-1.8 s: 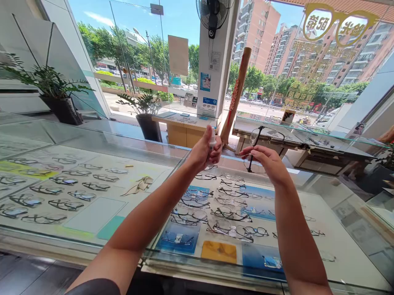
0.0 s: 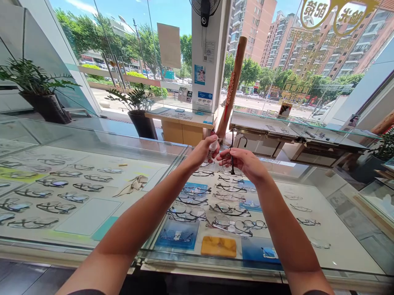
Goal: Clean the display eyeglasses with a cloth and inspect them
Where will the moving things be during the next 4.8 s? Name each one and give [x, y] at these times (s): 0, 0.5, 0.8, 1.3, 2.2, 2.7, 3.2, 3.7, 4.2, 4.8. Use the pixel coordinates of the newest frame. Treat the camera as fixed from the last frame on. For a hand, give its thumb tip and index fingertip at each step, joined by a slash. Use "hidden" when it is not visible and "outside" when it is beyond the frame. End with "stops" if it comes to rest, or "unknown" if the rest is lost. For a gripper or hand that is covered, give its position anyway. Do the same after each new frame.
black-framed eyeglasses: [233, 152] [241, 144] [242, 144] [242, 144] [241, 145] [240, 147] [234, 157] [230, 163] [248, 144] [253, 142]
small spray bottle: [213, 148] [218, 154] [209, 142] [171, 135] [170, 150] stops
beige cleaning cloth: [133, 185] [133, 185] [133, 185] [133, 185] [133, 185] [133, 187] [132, 178] [173, 163] [217, 160] [231, 166]
left hand: [218, 135]/[217, 152] [226, 143]/[218, 159] [214, 132]/[213, 145] [174, 135]/[175, 140] [177, 155]/[170, 148] [155, 177]/[144, 174] [148, 162]/[144, 161] [179, 141]/[176, 139] [218, 136]/[219, 132] [227, 148]/[221, 144]
right hand: [229, 152]/[221, 156] [238, 142]/[229, 145] [241, 142]/[231, 144] [240, 142]/[230, 145] [239, 143]/[229, 146] [238, 147]/[229, 149] [232, 157]/[223, 160] [228, 161]/[218, 164] [246, 146]/[233, 147] [254, 139]/[242, 143]

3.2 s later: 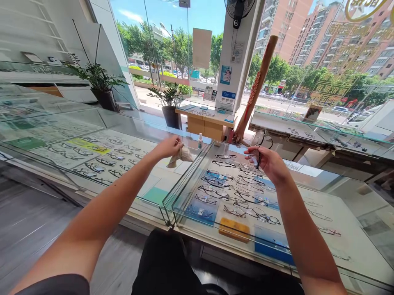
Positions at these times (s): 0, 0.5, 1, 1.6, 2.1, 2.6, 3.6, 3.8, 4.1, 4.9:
black-framed eyeglasses: [259, 148] [256, 152] [275, 137] [279, 136] [276, 137] [276, 137] [259, 145] [257, 145] [256, 143] [253, 145]
beige cleaning cloth: [180, 155] [222, 143] [254, 143] [261, 150] [257, 151] [245, 153] [251, 136] [252, 135] stops
left hand: [185, 147]/[181, 146] [214, 131]/[210, 130] [248, 129]/[247, 127] [252, 141]/[247, 138] [257, 147]/[263, 147] [249, 147]/[243, 152] [243, 131]/[240, 131] [247, 132]/[243, 132] [254, 134]/[249, 137] [254, 135]/[248, 130]
right hand: [258, 148]/[249, 150] [255, 150]/[245, 152] [273, 138]/[262, 138] [280, 134]/[268, 137] [276, 135]/[265, 136] [276, 135]/[265, 137] [256, 142]/[247, 145] [255, 142]/[247, 145] [253, 143]/[246, 147] [250, 145]/[242, 148]

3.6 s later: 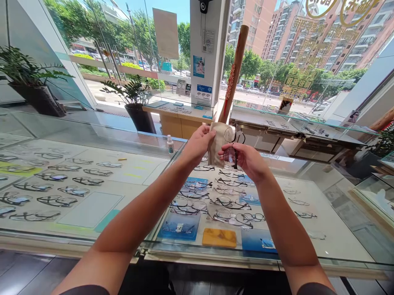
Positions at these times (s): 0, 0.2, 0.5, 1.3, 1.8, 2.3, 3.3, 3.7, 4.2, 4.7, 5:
beige cleaning cloth: [220, 142] [222, 140] [222, 143] [224, 140] [226, 142] [227, 140] [221, 149] stops
left hand: [217, 132]/[214, 132] [222, 132]/[217, 133] [228, 135]/[224, 139] [229, 136]/[223, 129] [230, 137]/[225, 143] [232, 142]/[226, 141] [228, 138]/[225, 144] [226, 148]/[226, 143] [226, 135]/[222, 145] [229, 149]/[229, 141] [227, 137]/[222, 144]
right hand: [232, 145]/[222, 149] [231, 144]/[222, 149] [228, 146]/[221, 150] [226, 148]/[217, 153] [228, 148]/[220, 154] [227, 146]/[223, 152] [230, 151]/[229, 160] [233, 150]/[229, 157] [229, 151]/[226, 159] [232, 150]/[228, 156] [228, 151]/[224, 159]

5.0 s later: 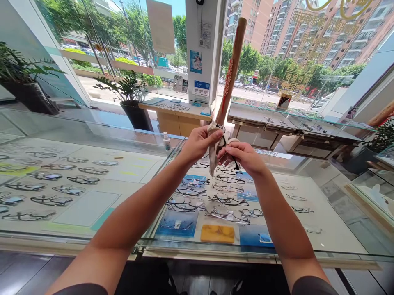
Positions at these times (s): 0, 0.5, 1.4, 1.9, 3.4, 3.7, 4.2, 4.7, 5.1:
black-framed eyeglasses: [227, 147] [241, 135] [234, 134] [237, 134] [238, 135] [237, 135] [238, 136] [235, 135] [245, 132]
beige cleaning cloth: [215, 146] [218, 146] [220, 156] [227, 153] [226, 153] [224, 152] [226, 154] [227, 152] [226, 150]
left hand: [223, 133]/[219, 140] [219, 129]/[220, 138] [232, 141]/[232, 146] [236, 156]/[234, 145] [237, 153]/[233, 148] [236, 145]/[232, 147] [234, 142]/[234, 150] [232, 139]/[234, 144] [228, 133]/[227, 144]
right hand: [224, 148]/[220, 156] [239, 134]/[233, 139] [230, 137]/[223, 135] [235, 135]/[228, 135] [238, 134]/[230, 133] [234, 135]/[226, 134] [239, 135]/[234, 137] [233, 135]/[230, 138] [244, 130]/[242, 134]

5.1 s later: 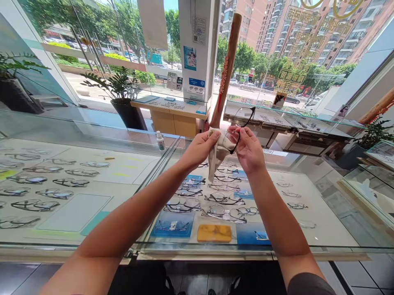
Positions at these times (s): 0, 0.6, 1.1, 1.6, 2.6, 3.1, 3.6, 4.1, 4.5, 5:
black-framed eyeglasses: [241, 130] [239, 130] [251, 129] [245, 128] [239, 136] [241, 139] [240, 145] [235, 135] [224, 115] [220, 116]
beige cleaning cloth: [217, 150] [219, 137] [230, 144] [219, 149] [157, 166] [135, 173] stops
left hand: [223, 131]/[223, 143] [227, 137]/[226, 143] [234, 147]/[235, 150] [222, 130]/[223, 139] unknown
right hand: [239, 128]/[237, 132] [237, 130]/[236, 133] [250, 127]/[249, 131] [245, 127]/[242, 129] [240, 132]/[239, 138] [240, 137]/[239, 144] [240, 145]/[242, 153] [250, 134]/[247, 132] [239, 134]/[252, 117] [236, 134]/[250, 120]

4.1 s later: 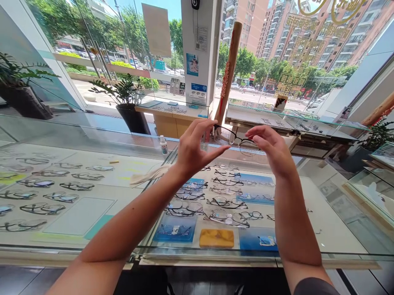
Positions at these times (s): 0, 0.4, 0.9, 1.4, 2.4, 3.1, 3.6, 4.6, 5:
black-framed eyeglasses: [238, 138] [226, 119] [223, 121] [225, 121] stops
left hand: [230, 147]/[219, 124] [221, 126]/[202, 105] [219, 130]/[201, 110] [218, 130]/[204, 107] [219, 131]/[205, 113] stops
right hand: [252, 138]/[249, 136] [241, 137]/[254, 121] [239, 137]/[252, 124] [240, 136]/[252, 125] [241, 137]/[249, 126] stops

